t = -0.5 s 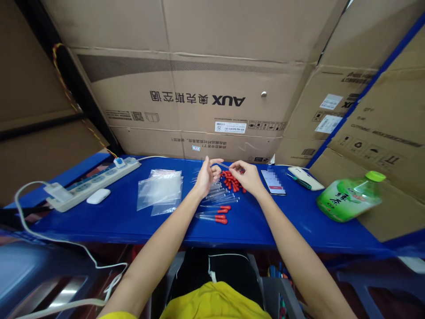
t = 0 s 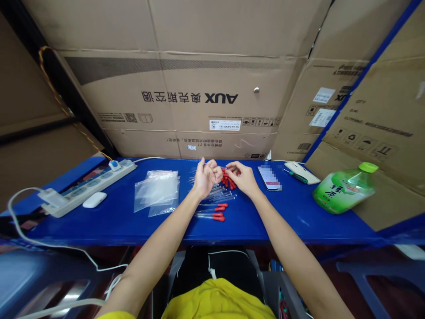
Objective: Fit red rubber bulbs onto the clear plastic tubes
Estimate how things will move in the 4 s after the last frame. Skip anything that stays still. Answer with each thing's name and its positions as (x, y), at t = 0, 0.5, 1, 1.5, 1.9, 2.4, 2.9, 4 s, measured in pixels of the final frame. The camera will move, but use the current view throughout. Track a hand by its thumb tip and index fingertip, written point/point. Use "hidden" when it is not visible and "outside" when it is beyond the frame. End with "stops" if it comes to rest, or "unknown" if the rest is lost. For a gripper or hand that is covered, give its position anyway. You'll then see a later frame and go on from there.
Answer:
clear plastic tube: (216, 168) (206, 167) (210, 166) stops
red rubber bulb: hidden (240, 173) (231, 170) (225, 169) stops
left hand: (204, 156)/(212, 169) (198, 155)/(202, 166) (203, 157)/(205, 168) (205, 159)/(206, 168) stops
right hand: (228, 171)/(227, 168) (237, 176)/(238, 173) (231, 172)/(231, 170) (224, 172)/(226, 170) (222, 173)/(224, 171) (224, 171)/(226, 171) stops

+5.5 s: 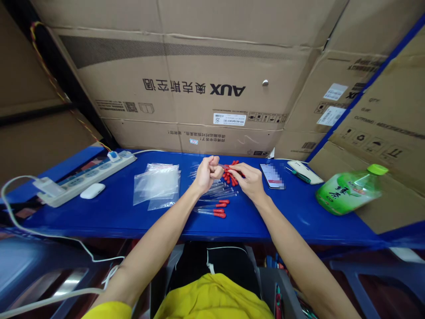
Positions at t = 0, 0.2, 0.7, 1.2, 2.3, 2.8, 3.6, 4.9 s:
clear plastic tube: (214, 165) (214, 164) (210, 160) (210, 160) (212, 161) (212, 162) (212, 162) (211, 191)
red rubber bulb: (226, 167) (226, 166) (227, 162) (225, 164) (226, 165) (226, 166) (227, 166) (224, 188)
left hand: (215, 156)/(212, 167) (212, 154)/(212, 165) (200, 150)/(207, 161) (201, 150)/(205, 159) (203, 151)/(206, 161) (203, 152)/(206, 162) (204, 152)/(207, 162) (190, 154)/(198, 158)
right hand: (231, 172)/(228, 170) (230, 168)/(229, 166) (232, 164)/(229, 162) (229, 168)/(227, 167) (230, 168)/(226, 172) (230, 169)/(226, 172) (230, 169)/(226, 173) (225, 190)/(227, 190)

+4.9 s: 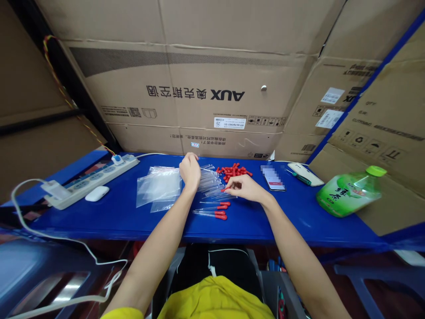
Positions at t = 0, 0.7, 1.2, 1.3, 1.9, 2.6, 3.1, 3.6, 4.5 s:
red rubber bulb: (226, 190) (229, 201) stops
clear plastic tube: hidden hidden hidden hidden hidden (199, 157) (218, 156) (226, 161) (225, 165)
red rubber bulb: hidden hidden hidden hidden hidden (236, 179) (245, 171) (237, 170) (235, 168)
left hand: (192, 157)/(199, 161) (219, 161)/(219, 171) (223, 165)/(222, 173) (223, 165)/(223, 173) (210, 160)/(209, 162) (194, 161)/(196, 160) (215, 156)/(214, 152) (225, 158)/(221, 155) (216, 152)/(226, 165)
right hand: (227, 192)/(228, 192) (236, 200)/(235, 198) (231, 196)/(232, 193) (230, 195)/(232, 192) (230, 195)/(232, 191) (237, 179)/(237, 181) (243, 167)/(243, 160) (236, 169)/(235, 168) (235, 168)/(234, 172)

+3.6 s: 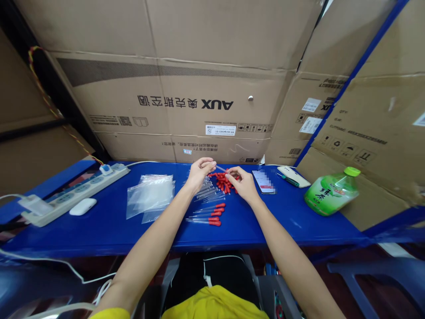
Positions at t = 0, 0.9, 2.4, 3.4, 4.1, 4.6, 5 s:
clear plastic tube: (218, 167) (217, 171) (207, 170) stops
left hand: (217, 164)/(213, 161) (208, 159)/(218, 171) (199, 159)/(204, 171) (201, 160)/(205, 172) (202, 162)/(206, 173) (203, 161)/(209, 169) (200, 159)/(204, 169)
right hand: (228, 175)/(227, 174) (227, 174)/(226, 177) (222, 179)/(220, 179) stops

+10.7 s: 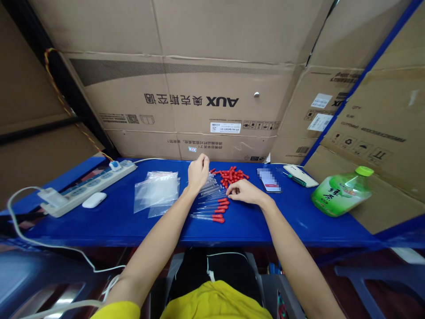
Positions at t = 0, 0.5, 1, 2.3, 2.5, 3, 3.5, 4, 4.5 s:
clear plastic tube: hidden (209, 168) (221, 171) (212, 169) stops
red rubber bulb: hidden (233, 185) (233, 175) (226, 175) stops
left hand: (207, 158)/(209, 165) (208, 157)/(210, 165) (214, 157)/(224, 168) (205, 158)/(207, 168) stops
right hand: (230, 197)/(227, 198) (233, 190)/(231, 189) (231, 176)/(231, 176) (225, 177)/(227, 177) (225, 178)/(226, 177) (223, 178)/(224, 177) (222, 178)/(224, 180) (224, 176)/(226, 178) (226, 176)/(225, 179)

